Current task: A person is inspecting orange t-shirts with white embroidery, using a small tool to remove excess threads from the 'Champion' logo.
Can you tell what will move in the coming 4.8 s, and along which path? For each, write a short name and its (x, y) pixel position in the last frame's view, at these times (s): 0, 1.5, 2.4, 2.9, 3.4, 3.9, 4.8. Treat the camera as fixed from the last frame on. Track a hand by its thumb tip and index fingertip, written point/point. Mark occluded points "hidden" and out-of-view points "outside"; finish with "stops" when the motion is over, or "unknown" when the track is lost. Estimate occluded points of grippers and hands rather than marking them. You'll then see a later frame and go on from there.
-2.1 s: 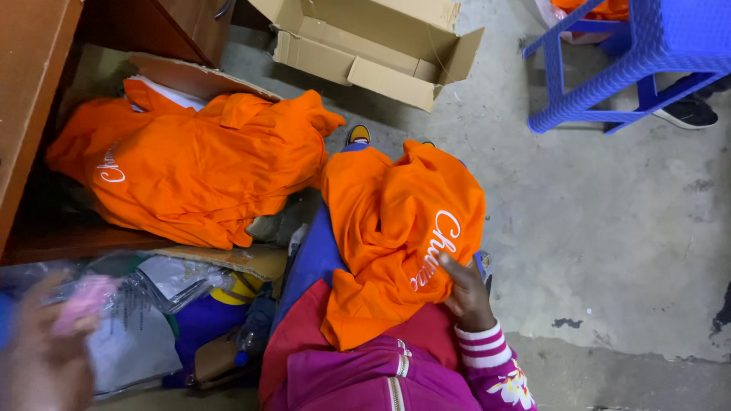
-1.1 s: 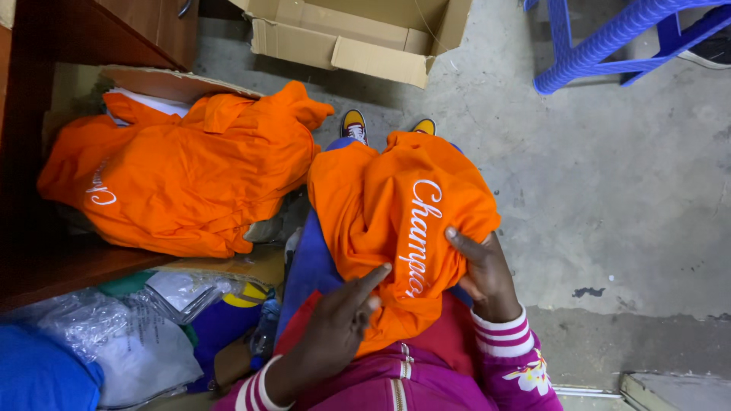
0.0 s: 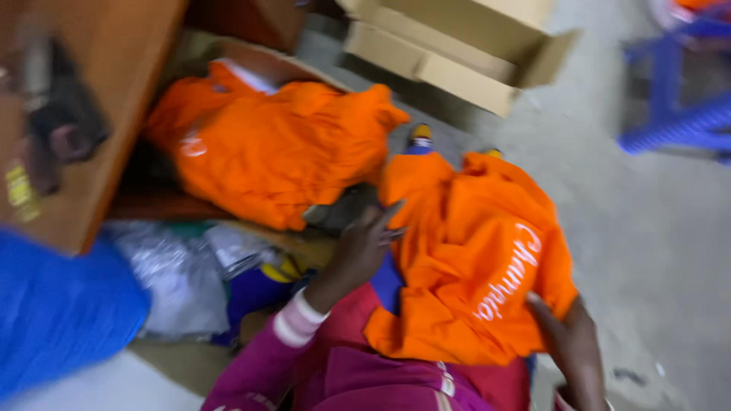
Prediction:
small thread snips: hidden hidden (419, 263) (468, 347) (421, 260) (439, 253) (456, 284)
orange Champion t-shirt: (474, 260) (396, 224) stops
orange Champion t-shirt: (257, 148) (342, 176) (489, 238) (489, 241) (497, 246) (491, 236) (485, 233)
left hand: (391, 247)/(410, 215) (382, 283)/(397, 298) (446, 282)/(443, 257) (467, 348)/(479, 348) (456, 271)/(432, 280) (443, 261)/(436, 256) (447, 304)/(455, 269)
right hand: (535, 302)/(547, 284) (509, 245)/(471, 222) (489, 335)/(486, 305) (506, 285)/(497, 268) (573, 280)/(536, 252) (472, 314)/(467, 293) (500, 297)/(486, 277)

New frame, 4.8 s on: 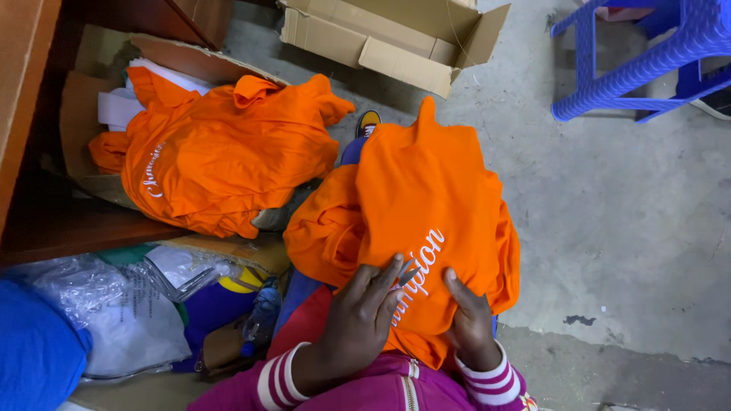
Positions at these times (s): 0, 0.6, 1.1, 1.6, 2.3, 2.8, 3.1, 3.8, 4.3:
small thread snips: (403, 275) (404, 274) (403, 272) (404, 267) (341, 232) (164, 212) (151, 199) (112, 160) (263, 239)
orange Champion t-shirt: (428, 217) (423, 213) (421, 213) (421, 216) (398, 232) (382, 238) (385, 247) (402, 310) (402, 310)
orange Champion t-shirt: (223, 158) (223, 158) (223, 158) (223, 158) (223, 158) (223, 158) (229, 154) (218, 140) (388, 169)
left hand: (398, 297)/(399, 261) (399, 299)/(399, 260) (396, 295)/(396, 264) (398, 292)/(399, 261) (351, 248)/(354, 226) (166, 198)/(170, 201) (208, 204)/(187, 194) (133, 147)/(126, 158) (297, 263)/(309, 270)
right hand: (450, 277)/(436, 259) (447, 280)/(437, 257) (449, 279)/(446, 248) (448, 281)/(445, 249) (424, 282)/(424, 255) (441, 277)/(484, 247) (474, 269)/(498, 245) (410, 311)/(397, 272) (424, 217)/(464, 157)

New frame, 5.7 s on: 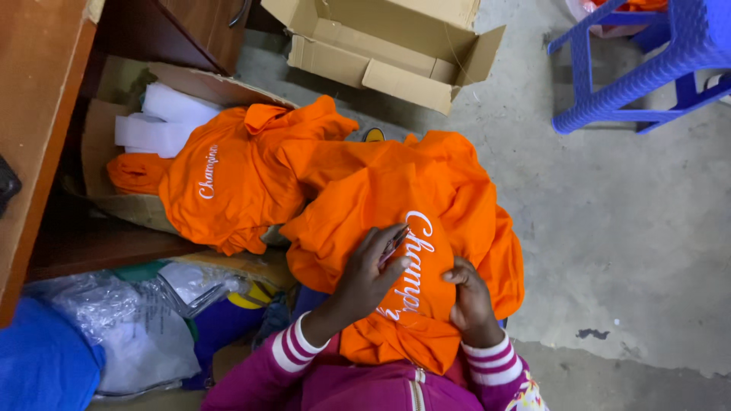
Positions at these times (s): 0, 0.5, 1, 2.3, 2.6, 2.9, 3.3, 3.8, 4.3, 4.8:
small thread snips: (392, 244) (395, 238) (414, 244) (409, 247) (390, 221) (398, 208) (414, 253) (422, 265) stops
orange Champion t-shirt: (405, 217) (408, 215) (409, 217) (410, 209) (407, 206) (417, 204) (415, 199) stops
left hand: (407, 262)/(411, 230) (386, 251)/(396, 239) (398, 254)/(409, 245) (395, 261)/(407, 239) (383, 235)/(389, 211) (387, 228)/(390, 206) (412, 272)/(415, 246) (414, 287)/(415, 261) (413, 285)/(416, 259) (416, 286)/(421, 258)
right hand: (445, 284)/(429, 259) (435, 250)/(431, 246) (432, 253)/(435, 259) (481, 212)/(463, 197) (449, 245)/(463, 214) (454, 271)/(451, 278) (445, 249)/(439, 230) (456, 243)/(439, 252) (456, 244)/(441, 231) (455, 246)/(437, 240)

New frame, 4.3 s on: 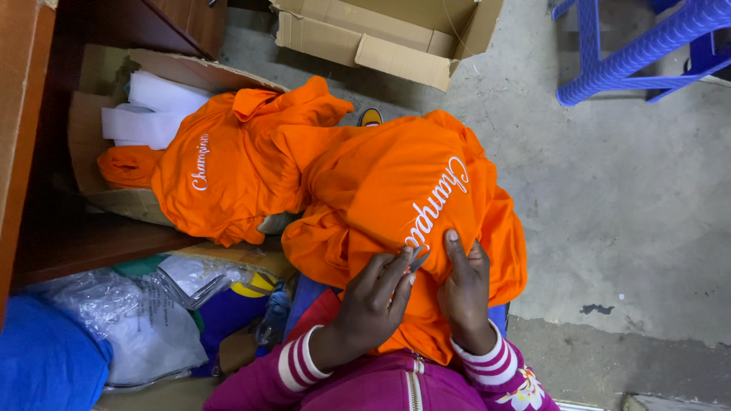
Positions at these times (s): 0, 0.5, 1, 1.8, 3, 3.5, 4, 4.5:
orange Champion t-shirt: (411, 188) (409, 190) (409, 190) (408, 189) (425, 186) (438, 237) (418, 219) (410, 214)
left hand: (409, 281)/(411, 254) (412, 282)/(416, 253) (406, 280)/(414, 257) (408, 279)/(409, 252) (421, 286)/(426, 243) (348, 195)/(359, 171) (236, 194)/(240, 206) (174, 202)/(183, 204)
right hand: (453, 236)/(437, 223) (451, 238)/(433, 233) (448, 249)/(438, 231) (451, 242)/(436, 228) (463, 214)/(447, 194) (497, 309)/(488, 285) (446, 285)/(454, 241) (406, 259)/(404, 225)

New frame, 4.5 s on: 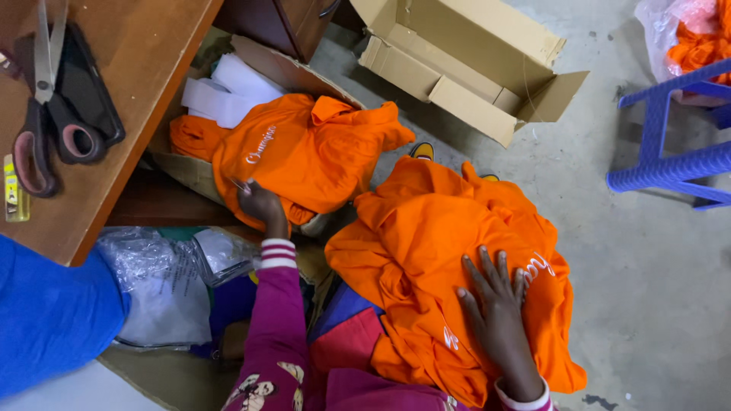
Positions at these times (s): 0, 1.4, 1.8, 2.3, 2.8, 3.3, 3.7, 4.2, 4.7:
orange Champion t-shirt: (295, 158) (495, 254) (488, 240) (577, 292) (507, 245) (522, 244) (525, 242) stops
left hand: (245, 183)/(250, 186) (442, 182)/(441, 164) (456, 246)/(465, 246) (453, 336)/(476, 310) (453, 241)/(466, 220) (472, 318)/(485, 289) (479, 324)/(492, 297) stops
right hand: (460, 299)/(465, 266) (526, 286)/(505, 306) (525, 292)/(512, 271) (620, 359)/(616, 330) (487, 283)/(484, 258) (529, 298)/(510, 276) (531, 302)/(522, 275) (524, 302)/(517, 279) (523, 302)/(511, 283)

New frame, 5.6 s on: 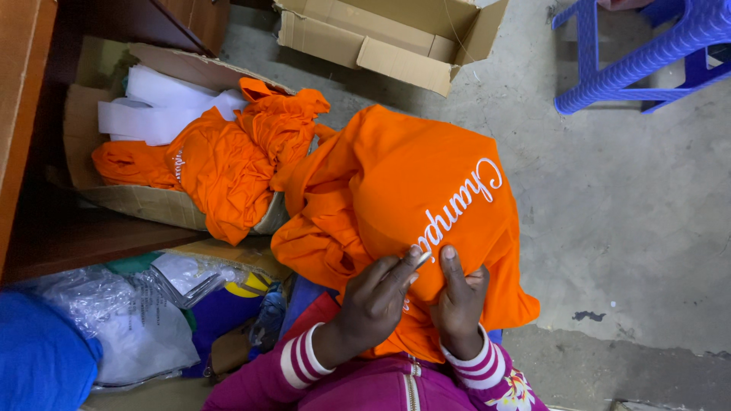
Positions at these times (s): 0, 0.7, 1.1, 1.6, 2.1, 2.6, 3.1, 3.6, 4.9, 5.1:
small thread snips: (421, 260) (413, 263) (420, 264) (420, 266) (422, 247) (423, 226) (366, 184) hidden (280, 137) (279, 113)
orange Champion t-shirt: (423, 194) (424, 193) (420, 195) (422, 197) (417, 194) (406, 192) (431, 204) stops
orange Champion t-shirt: (231, 169) (231, 169) (231, 169) (231, 169) (231, 169) (231, 169) (231, 169) (220, 161) (300, 183) (301, 141)
left hand: (411, 280)/(415, 256) (409, 281)/(409, 255) (412, 285)/(414, 260) (411, 288)/(416, 265) (420, 340)/(412, 349) (406, 265)/(432, 255) (354, 198)/(373, 185) (210, 200)/(211, 200) (314, 139)/(302, 130) (316, 157)/(311, 138)
right hand: (450, 252)/(437, 243) (449, 256)/(442, 239) (449, 256)/(436, 259) (434, 277)/(451, 258) (433, 278)/(433, 272) (445, 275)/(431, 287) (497, 243)/(533, 234) (415, 263)/(411, 233) (357, 320)/(365, 316) (464, 264)/(430, 250)

